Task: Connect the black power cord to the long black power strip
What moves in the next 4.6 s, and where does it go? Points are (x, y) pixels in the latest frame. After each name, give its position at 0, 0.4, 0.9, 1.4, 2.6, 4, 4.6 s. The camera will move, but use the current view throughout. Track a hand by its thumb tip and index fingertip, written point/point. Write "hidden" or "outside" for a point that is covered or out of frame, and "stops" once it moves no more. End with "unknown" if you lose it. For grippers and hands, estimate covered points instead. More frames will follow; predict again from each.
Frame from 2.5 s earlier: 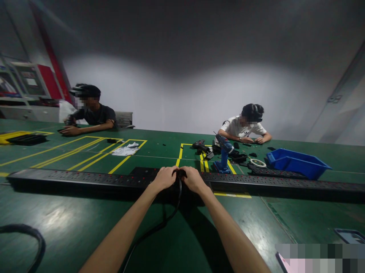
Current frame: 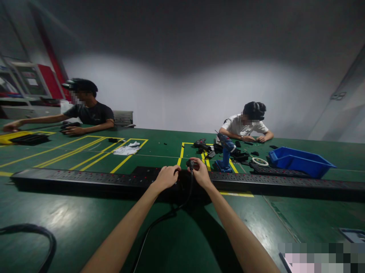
black power cord with plug: (192, 165) (197, 171) (212, 180) (228, 209) stops
left hand: (178, 171)/(181, 170) (178, 171)/(181, 170) (178, 172)/(181, 170) (178, 171)/(181, 170) (181, 170)/(181, 169) (172, 169)/(173, 169) (173, 169)/(174, 169)
right hand: (190, 168)/(189, 159) (202, 174)/(192, 162) (210, 178)/(203, 174) (216, 190)/(217, 189) (230, 167)/(233, 173) (223, 169)/(224, 173) (226, 196)/(227, 194)

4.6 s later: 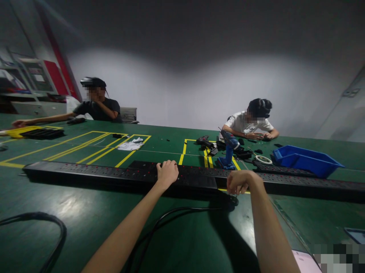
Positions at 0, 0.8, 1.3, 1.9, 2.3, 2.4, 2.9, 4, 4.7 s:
black power cord with plug: (233, 203) (234, 199) (218, 202) (193, 172) (192, 164) (190, 162) (183, 162) (182, 167) (183, 168)
left hand: (176, 164)/(177, 165) (177, 164)/(177, 165) (176, 165)/(177, 164) (177, 165)/(178, 164) (183, 165)/(191, 154) (186, 166)/(194, 155) (185, 165)/(188, 157) (187, 167)/(188, 160) unknown
right hand: (229, 193)/(230, 190) (230, 197)/(219, 189) (230, 212)/(209, 198) (187, 166)/(187, 166) (194, 157)/(195, 160) (193, 159)/(195, 158) (196, 159)/(197, 160) (197, 163)/(197, 164) (197, 164)/(197, 165)

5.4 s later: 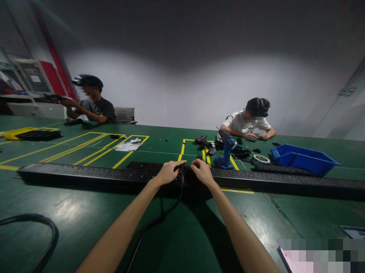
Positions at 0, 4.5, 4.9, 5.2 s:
left hand: (181, 169)/(187, 160) (194, 157)/(190, 159) (189, 154)/(190, 153) (183, 156)/(184, 153)
right hand: (193, 165)/(192, 165) (178, 164)/(178, 160) unknown

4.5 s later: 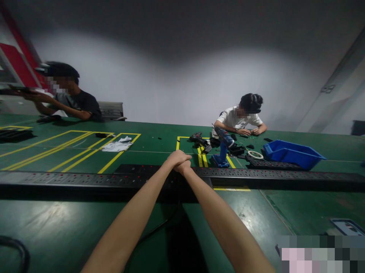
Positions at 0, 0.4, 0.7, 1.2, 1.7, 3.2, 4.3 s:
left hand: (191, 157)/(187, 159) (185, 154)/(186, 153) (179, 157)/(179, 153) (177, 160)/(178, 167) (175, 167)/(178, 166) (175, 169)/(178, 167) (177, 166)/(179, 167)

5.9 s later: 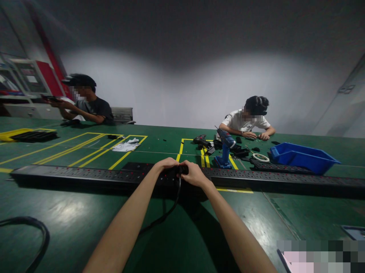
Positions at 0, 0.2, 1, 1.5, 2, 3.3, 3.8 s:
right hand: (180, 175)/(180, 166) (181, 175)/(180, 165) (177, 177)/(179, 165) (177, 177)/(180, 165) (179, 176)/(179, 165) (183, 171)/(179, 165) (180, 167)/(181, 167)

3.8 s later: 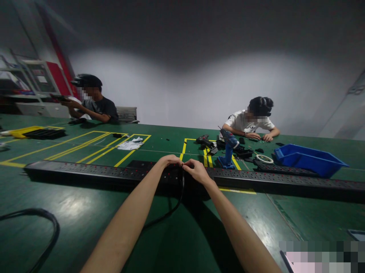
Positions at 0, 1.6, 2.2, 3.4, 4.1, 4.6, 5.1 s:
right hand: (184, 166)/(184, 166) (186, 170)/(182, 165) (184, 176)/(182, 164) (186, 168)/(182, 165) (186, 172)/(182, 165) (184, 166)/(187, 162) (186, 173)/(183, 162)

